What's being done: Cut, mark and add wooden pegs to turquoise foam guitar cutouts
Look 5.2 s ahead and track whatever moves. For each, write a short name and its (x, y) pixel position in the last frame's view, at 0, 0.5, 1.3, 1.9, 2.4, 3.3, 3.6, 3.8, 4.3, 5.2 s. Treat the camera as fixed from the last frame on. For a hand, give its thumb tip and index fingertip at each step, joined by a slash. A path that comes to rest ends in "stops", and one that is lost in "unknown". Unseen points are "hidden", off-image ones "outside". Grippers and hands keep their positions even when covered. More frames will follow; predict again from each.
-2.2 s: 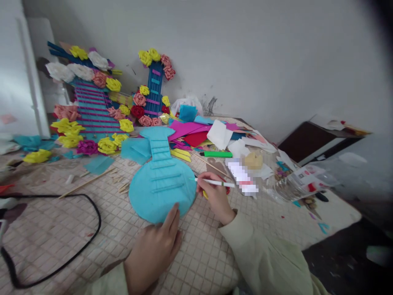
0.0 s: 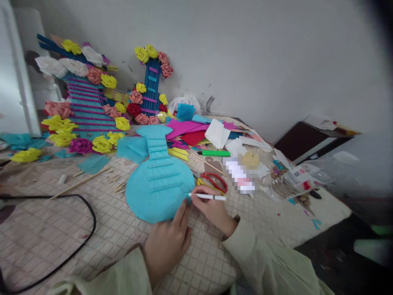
white marker pen: (208, 197) (214, 194) (236, 187) (238, 228) (200, 241) (209, 263) (211, 264) (219, 250) (228, 275) (225, 294)
small white marker cap: (62, 179) (62, 179) (62, 179) (62, 179) (62, 179) (75, 180) (80, 180) (83, 180) (135, 266) outside
left hand: (186, 227)/(189, 207) (185, 227)/(189, 208) (189, 242)/(196, 226) (157, 281)/(164, 259) (135, 273)/(144, 258) (66, 186)/(67, 182) (54, 178)/(55, 184) (82, 183)/(82, 182) outside/(139, 279) outside
right hand: (193, 195)/(191, 197) (197, 190)/(197, 191) (222, 178)/(220, 178) (222, 216)/(218, 215) (194, 229)/(189, 209) (195, 246)/(189, 232) (196, 246)/(188, 234) (214, 230)/(187, 231) (204, 245)/(192, 275) (207, 268)/outside

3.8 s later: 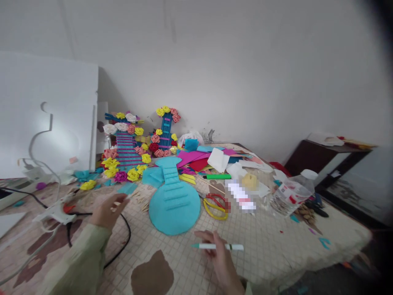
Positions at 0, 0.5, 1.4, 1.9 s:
white marker pen: (219, 247) (211, 232) (213, 249) (117, 194)
small white marker cap: (126, 199) (167, 235) (180, 260) hidden
left hand: (128, 199)/(126, 200) (168, 237)/(171, 234) (180, 267)/(186, 264) (107, 203)/(105, 204)
right hand: (214, 230)/(196, 234) (198, 216)/(195, 236) (202, 231)/(198, 254) (198, 227)/(193, 231)

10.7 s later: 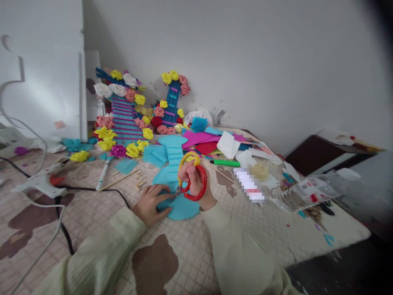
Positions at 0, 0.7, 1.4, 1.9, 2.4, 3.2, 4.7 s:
red and yellow scissors: (190, 178) (187, 180) (181, 183) (201, 173) (197, 175) (181, 168) (183, 179)
left hand: (170, 208)/(175, 198) (170, 208)/(175, 198) (170, 208)/(174, 199) (171, 208)/(175, 197) (167, 200)/(173, 196) (171, 202)/(173, 211) (173, 210)/(174, 198)
right hand: (192, 166)/(189, 177) (185, 169)/(183, 177) (175, 176)/(174, 181) (203, 161)/(196, 170) (203, 155)/(196, 167) (196, 159)/(185, 151) (199, 182)/(183, 180)

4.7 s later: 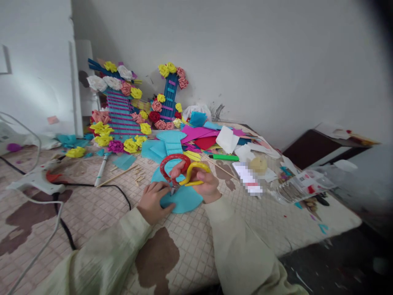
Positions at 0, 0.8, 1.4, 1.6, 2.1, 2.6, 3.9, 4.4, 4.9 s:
red and yellow scissors: (182, 173) (178, 176) (176, 177) (183, 171) (199, 168) (208, 167) (222, 169) (226, 176) (225, 177)
left hand: (173, 204)/(173, 192) (173, 204)/(173, 192) (173, 203)/(173, 192) (174, 204)/(174, 192) (173, 204)/(172, 197) (174, 204)/(172, 198) (135, 184)/(129, 179) (134, 184)/(134, 183) (138, 184)/(138, 184)
right hand: (198, 174)/(182, 173) (193, 177)/(175, 178) (189, 179)/(178, 182) (202, 171)/(183, 170) (220, 168)/(201, 161) (230, 167)/(213, 160) (234, 171)/(235, 170) (238, 183)/(242, 175) (238, 177)/(245, 170)

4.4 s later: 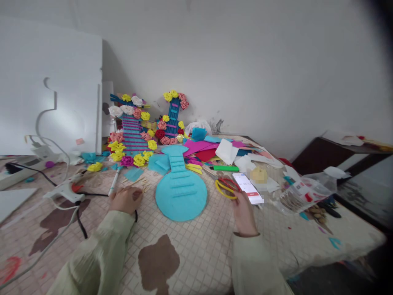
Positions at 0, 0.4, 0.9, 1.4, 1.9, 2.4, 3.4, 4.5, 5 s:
small wooden peg: hidden hidden hidden hidden hidden (178, 195) hidden hidden (195, 190)
left hand: (141, 194)/(141, 194) (144, 194)/(144, 194) (142, 187)/(144, 186) (139, 187)/(139, 188) (144, 178)/(144, 179) (171, 190)/(173, 191) (167, 198)/(170, 198) (169, 199)/(171, 201) (165, 199)/(159, 187)
right hand: (235, 191)/(240, 185) (232, 185)/(239, 179) (186, 187)/(183, 185) (195, 175)/(193, 173) (196, 179)/(194, 178) (180, 195)/(177, 196) (174, 205)/(172, 209) (173, 206)/(171, 210) (196, 191)/(194, 191)

